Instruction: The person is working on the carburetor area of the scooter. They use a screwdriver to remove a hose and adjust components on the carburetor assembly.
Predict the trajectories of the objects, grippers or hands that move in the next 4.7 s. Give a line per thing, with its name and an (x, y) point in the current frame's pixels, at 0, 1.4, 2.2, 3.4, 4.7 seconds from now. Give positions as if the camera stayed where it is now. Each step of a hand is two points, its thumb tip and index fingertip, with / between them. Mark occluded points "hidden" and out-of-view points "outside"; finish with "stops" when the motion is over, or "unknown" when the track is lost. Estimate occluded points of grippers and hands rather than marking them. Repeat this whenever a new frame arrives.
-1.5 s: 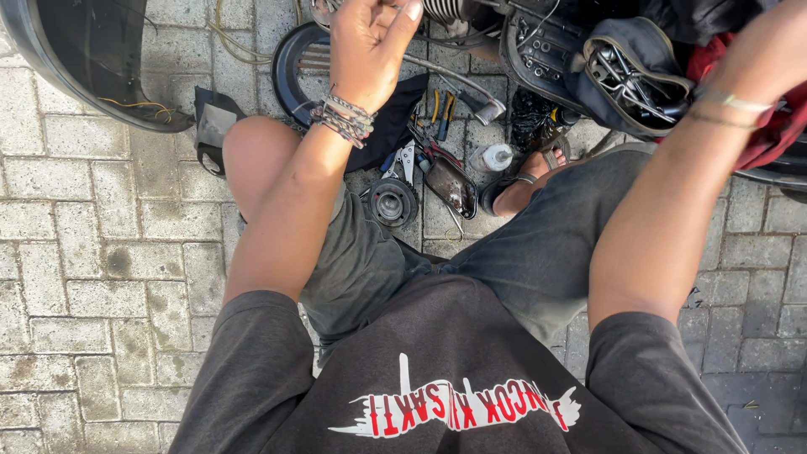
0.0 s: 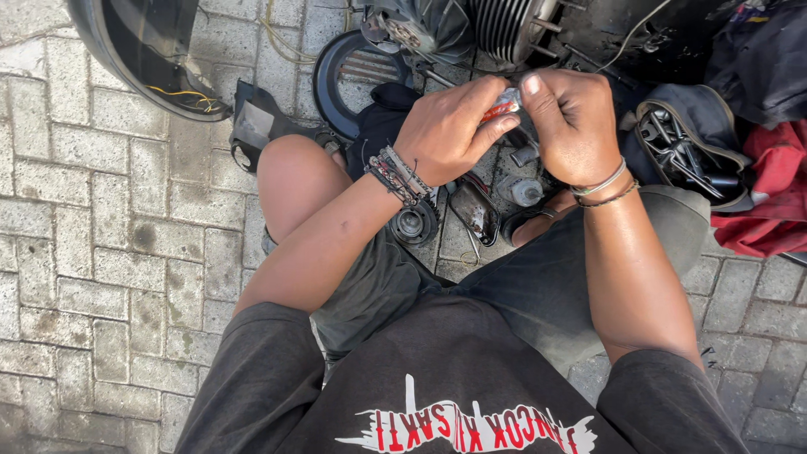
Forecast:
small red and silver squeeze tube: (501, 107) (511, 128) (511, 132) (501, 120) (484, 121)
left hand: (518, 128)/(501, 110) (522, 148)/(505, 126) (517, 152)/(500, 152) (506, 136)/(479, 139) (498, 140)/(473, 135)
right hand: (529, 85)/(556, 128) (533, 85)/(556, 134) (528, 88)/(545, 133) (513, 106)/(527, 132) (511, 128)/(512, 111)

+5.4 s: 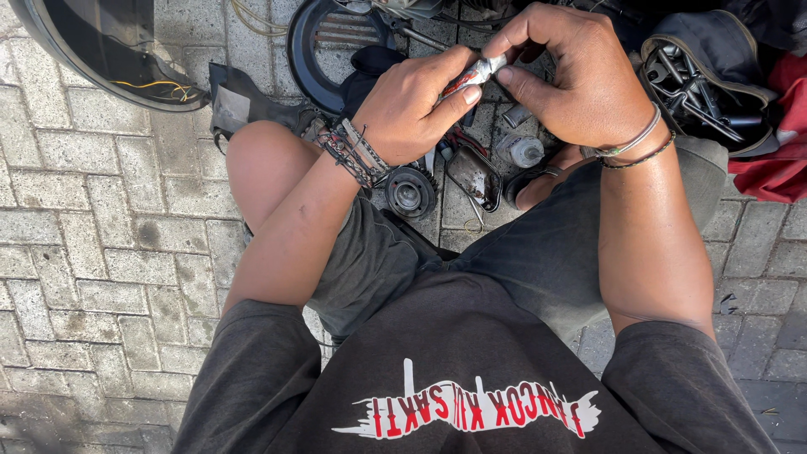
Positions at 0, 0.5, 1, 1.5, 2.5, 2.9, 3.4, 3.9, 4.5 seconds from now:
small red and silver squeeze tube: (464, 78) (464, 76) (462, 72) (468, 74) (471, 71) (469, 78) (454, 64) (463, 60) (432, 25)
small white tube cap: (497, 62) (500, 59) (504, 57) (511, 62) (533, 52) (533, 47) (522, 62) (504, 86) (508, 83)
left hand: (480, 98)/(449, 100) (480, 95)/(480, 75) (486, 88)/(479, 67) (482, 78)/(477, 78) (473, 83)/(496, 62) (469, 92)/(491, 69) (469, 85)/(486, 43) (466, 71)/(471, 88) (439, 40)/(457, 33)
right hand: (507, 77)/(493, 64) (508, 68)/(499, 61) (507, 63)/(503, 60) (511, 73)/(515, 62) (535, 62)/(526, 10) (537, 58)/(527, 8) (527, 76)/(510, 22) (507, 96)/(477, 54) (516, 94)/(478, 62)

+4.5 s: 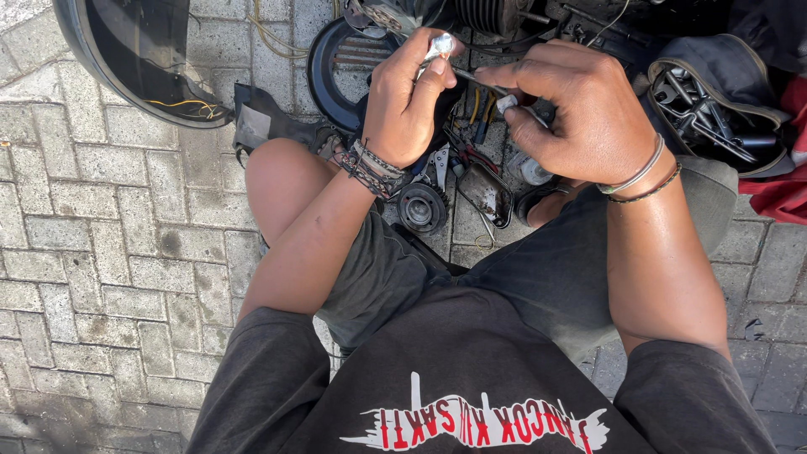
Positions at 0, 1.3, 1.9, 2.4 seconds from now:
small red and silver squeeze tube: (435, 52) (411, 45) (417, 51) (422, 54)
small white tube cap: (507, 105) (528, 31) (521, 42) (520, 42)
left hand: (442, 65)/(459, 59) (424, 60)/(438, 47) (431, 62)/(446, 52) (437, 65)/(449, 54)
right hand: (515, 114)/(479, 86) (541, 35)/(542, 37) (525, 41)/(531, 50) (521, 38)/(523, 50)

